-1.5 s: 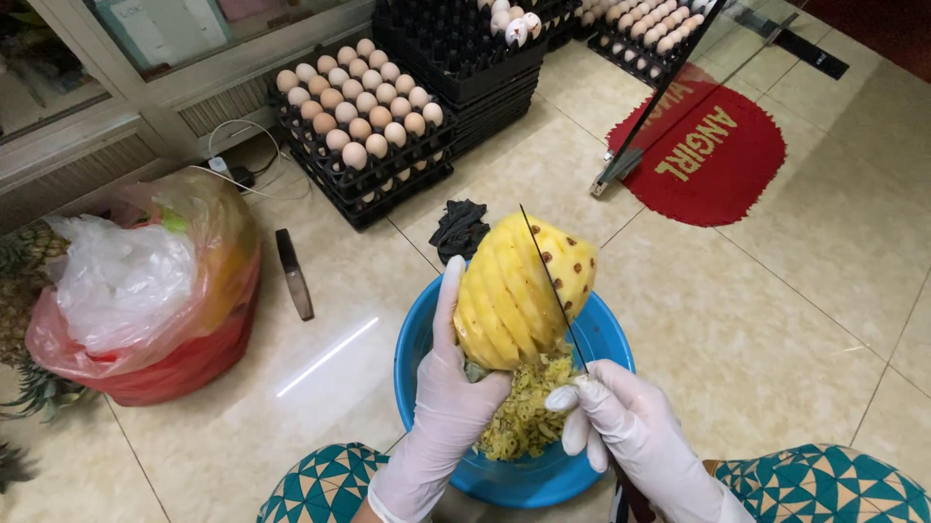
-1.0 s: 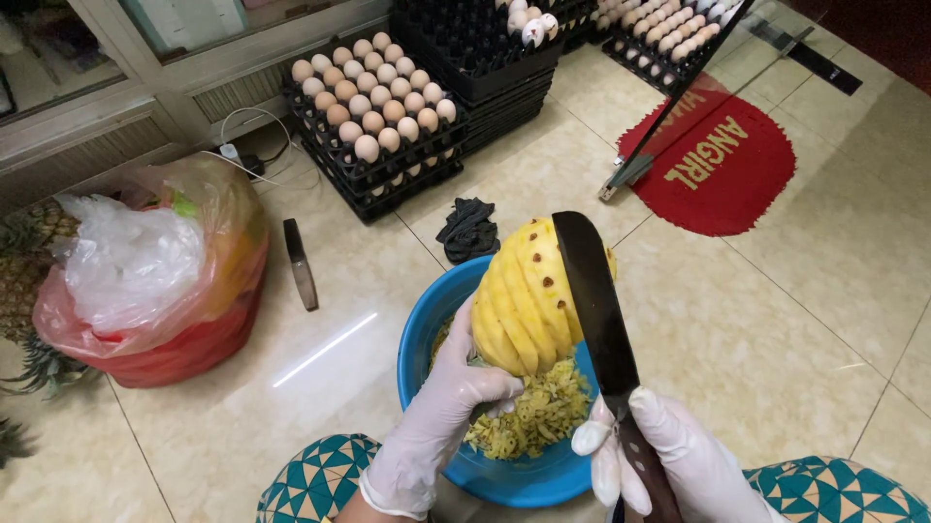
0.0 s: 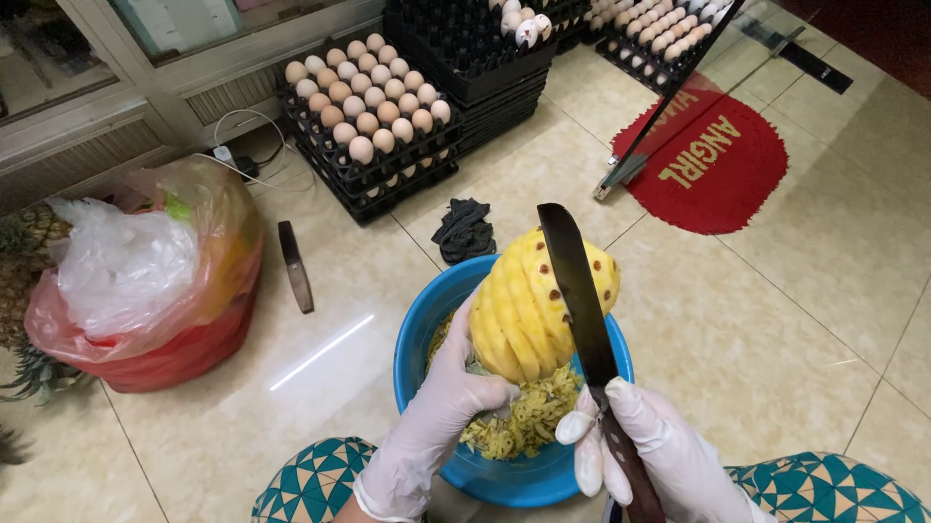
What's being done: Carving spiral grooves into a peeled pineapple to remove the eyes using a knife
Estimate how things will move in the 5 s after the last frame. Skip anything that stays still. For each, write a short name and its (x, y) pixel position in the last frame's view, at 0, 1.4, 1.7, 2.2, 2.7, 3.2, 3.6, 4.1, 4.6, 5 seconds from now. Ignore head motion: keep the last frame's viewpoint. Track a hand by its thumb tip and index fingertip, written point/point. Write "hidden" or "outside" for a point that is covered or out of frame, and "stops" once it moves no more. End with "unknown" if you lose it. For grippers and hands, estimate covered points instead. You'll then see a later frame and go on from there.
peeled yellow pineapple: (537, 304) (519, 283) (513, 278) (502, 279) (518, 296) (512, 295) (538, 305) (525, 299) (525, 300) (538, 311)
large knife with wooden handle: (596, 363) (611, 393) (591, 376) (578, 394) (572, 358) (570, 360) (577, 358) (611, 355) (609, 354) (617, 346)
left hand: (506, 395)/(494, 283) (492, 356)/(447, 258) (487, 353)/(433, 263) (495, 338)/(411, 282) (502, 349)/(427, 302) (495, 345)/(420, 302) (526, 368)/(459, 287) (519, 360)/(455, 279) (519, 365)/(455, 279) (514, 369)/(468, 285)
right hand: (612, 378)/(564, 434) (608, 395)/(584, 423) (578, 402)/(578, 414) (573, 419)/(562, 433) (566, 392)/(550, 412) (564, 386)/(550, 412) (559, 380)/(555, 393) (636, 372)/(570, 436) (632, 374)/(566, 435) (638, 357)/(569, 420)

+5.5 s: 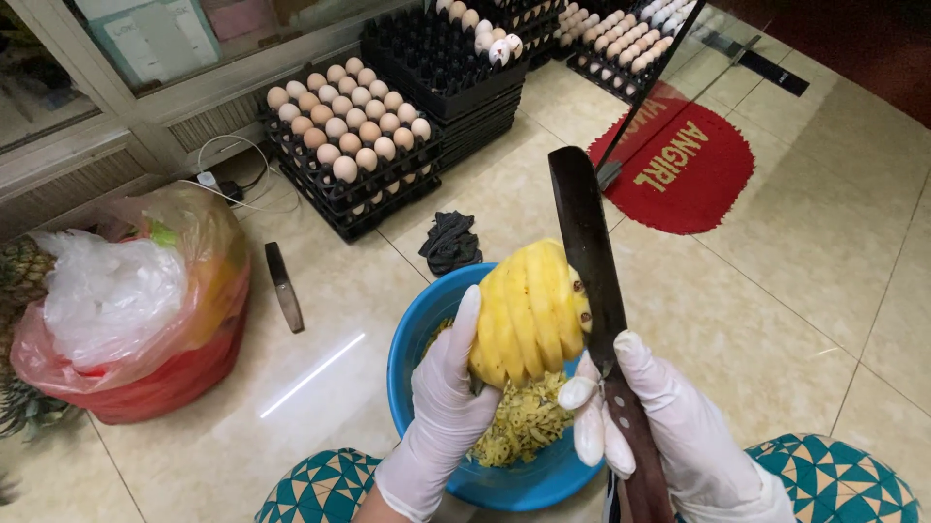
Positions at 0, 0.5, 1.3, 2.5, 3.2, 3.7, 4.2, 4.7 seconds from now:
peeled yellow pineapple: (529, 312) (485, 286) (473, 280) (485, 291) (488, 288) (490, 292) (491, 296) (519, 314)
large knife with wooden handle: (610, 334) (577, 362) (553, 371) (551, 368) (593, 339) (586, 339) (583, 340) (603, 316)
left hand: (492, 370)/(464, 297) (492, 354)/(423, 272) (504, 339)/(402, 272) (468, 332)/(432, 281) (515, 349)/(423, 278) (509, 355)/(431, 286) (503, 358)/(432, 302) (521, 368)/(456, 286)
right hand: (625, 337)/(567, 404) (574, 385)/(567, 409) (547, 399)/(558, 420) (549, 401)/(554, 417) (602, 382)/(557, 432) (611, 367)/(563, 438) (614, 369)/(560, 446) (631, 321)/(571, 402)

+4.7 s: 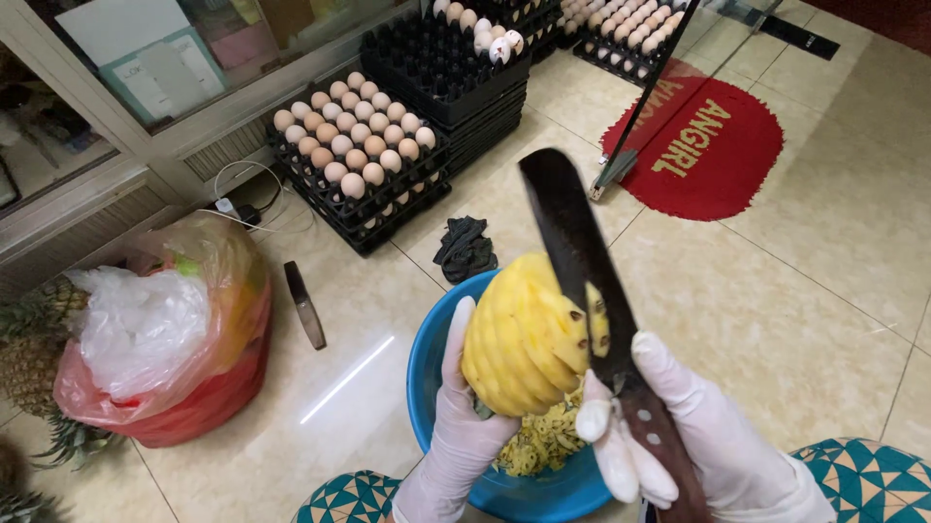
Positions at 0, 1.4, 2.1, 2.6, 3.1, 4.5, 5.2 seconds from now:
peeled yellow pineapple: (525, 334) (480, 292) (416, 372) (470, 349) (481, 316) (495, 323) (482, 319)
large knife with wooden handle: (611, 337) (648, 456) (505, 329) (535, 314) (619, 394) (555, 388) (578, 390)
left hand: (531, 390)/(457, 309) (500, 386)/(444, 302) (422, 471)/(405, 401) (479, 440)/(394, 327) (484, 402)/(406, 297) (478, 403)/(391, 324) (474, 420)/(415, 298)
right hand: (641, 341)/(581, 431) (657, 464)/(690, 474) (502, 339)/(487, 370) (519, 308)/(503, 333) (605, 382)/(561, 372) (551, 415)/(556, 434) (601, 407)/(564, 470)

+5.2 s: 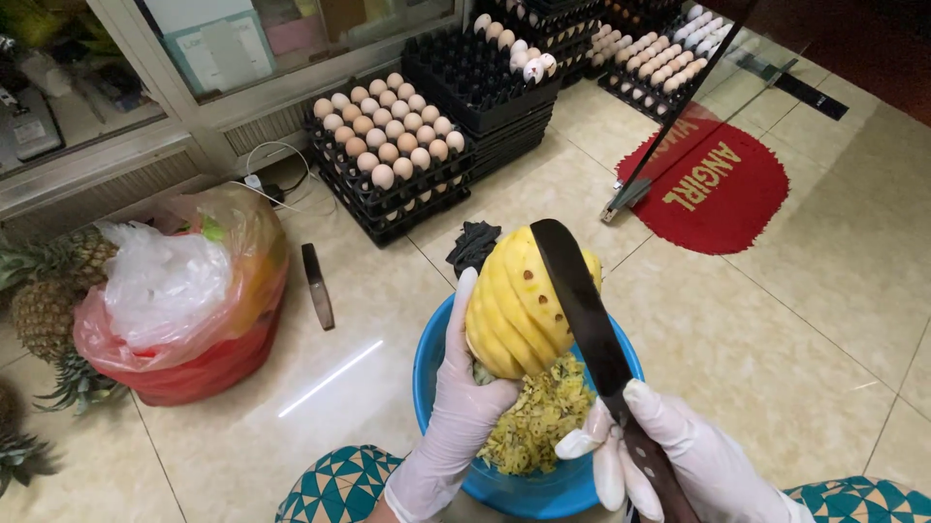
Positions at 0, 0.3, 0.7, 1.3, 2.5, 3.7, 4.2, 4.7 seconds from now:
peeled yellow pineapple: (528, 301) (530, 304) (529, 304) (535, 308) (503, 296) (509, 297) (513, 301) (546, 316)
large knife with wooden handle: (610, 370) (603, 372) (605, 371) (607, 371) (596, 407) (589, 398) (585, 397) (589, 371)
left hand: (513, 390)/(469, 276) (514, 390)/(469, 277) (515, 387)/(468, 277) (514, 383)/(467, 279) (481, 360)/(427, 292) (519, 363)/(440, 277) (521, 365)/(439, 281) (533, 369)/(469, 294)
right hand: (630, 386)/(590, 440) (624, 382)/(584, 438) (625, 382)/(587, 437) (626, 388)/(580, 444) (602, 426)/(572, 471) (596, 428)/(573, 436) (583, 432)/(576, 437) (588, 403)/(580, 410)

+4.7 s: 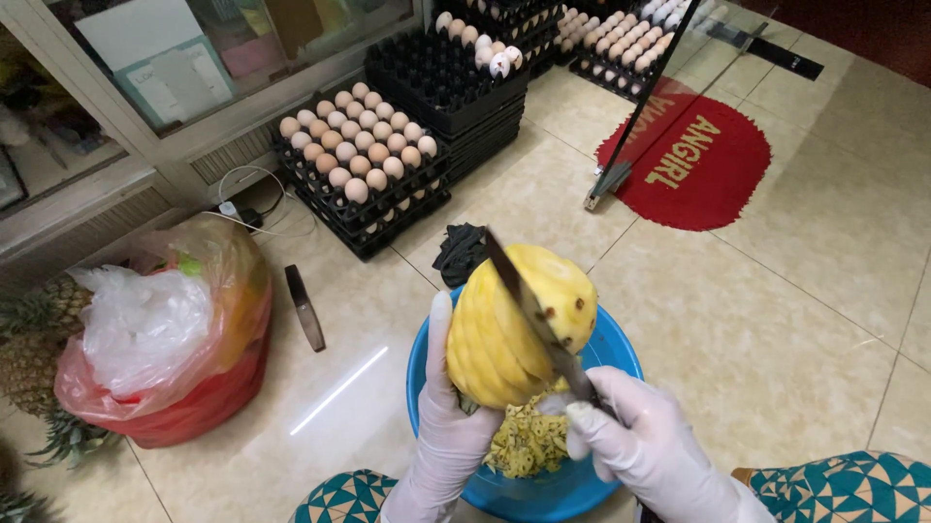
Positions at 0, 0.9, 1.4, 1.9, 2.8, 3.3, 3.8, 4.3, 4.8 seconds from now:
peeled yellow pineapple: (518, 323) (498, 314) (500, 316) (519, 323) (492, 313) (491, 312) (495, 312) (503, 318) (505, 321)
large knife with wooden handle: (570, 372) (589, 360) (588, 358) (599, 344) (571, 400) (569, 398) (563, 387) (573, 387) (578, 380)
left hand: (512, 377)/(436, 309) (509, 382)/(437, 293) (502, 389)/(439, 293) (507, 386)/(456, 297) (481, 401)/(456, 313) (478, 401)/(448, 301) (487, 396)/(438, 291) (488, 407)/(467, 314) (484, 409)/(468, 316)
right hand: (571, 406)/(565, 412) (610, 380)/(553, 456) (610, 377)/(554, 455) (617, 331)/(559, 411) (571, 424)/(586, 444) (566, 422)/(568, 436) (556, 397)/(542, 425) (582, 410)/(548, 462) (594, 389)/(554, 465)

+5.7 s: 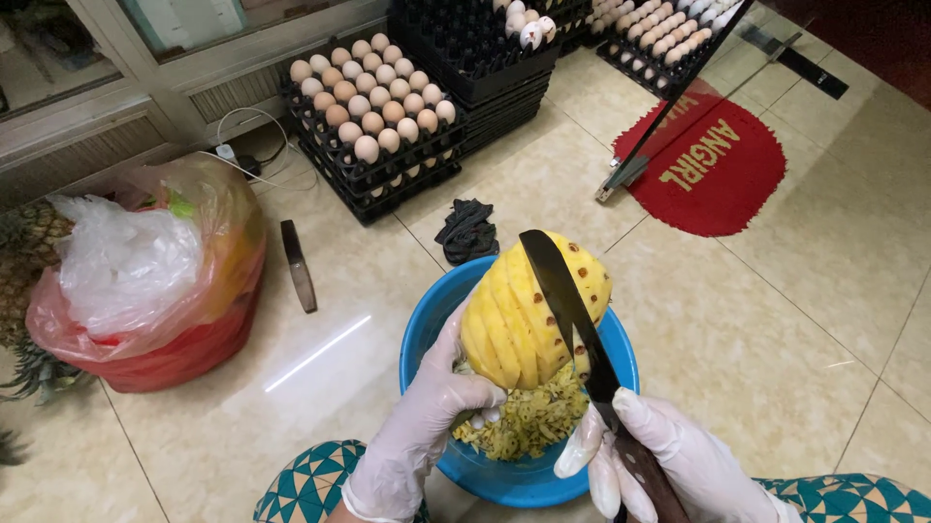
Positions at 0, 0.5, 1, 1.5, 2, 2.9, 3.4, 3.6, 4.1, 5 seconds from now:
peeled yellow pineapple: (532, 308) (554, 321) (511, 279) (510, 280) (534, 296) (547, 307) (563, 312) (544, 294) (547, 296) (551, 299)
large knife with wooden handle: (599, 375) (605, 365) (619, 396) (624, 393) (589, 425) (588, 417) (592, 395) (607, 399) (616, 395) (605, 387)
left hand: (496, 401)/(486, 289) (511, 408)/(502, 282) (499, 368)/(475, 275) (491, 372)/(492, 306) (506, 395)/(519, 341) (519, 407)/(527, 352) (541, 416)/(527, 325) (537, 398)/(506, 303) (513, 385)/(530, 369) (516, 395)/(534, 341)
right hand: (619, 389)/(569, 461) (615, 357)/(557, 431) (611, 384)/(577, 421) (637, 407)/(586, 463) (584, 449)/(587, 461) (583, 438)/(584, 451) (590, 411)/(565, 439) (611, 409)/(567, 453) (636, 408)/(573, 487) (622, 400)/(560, 471)

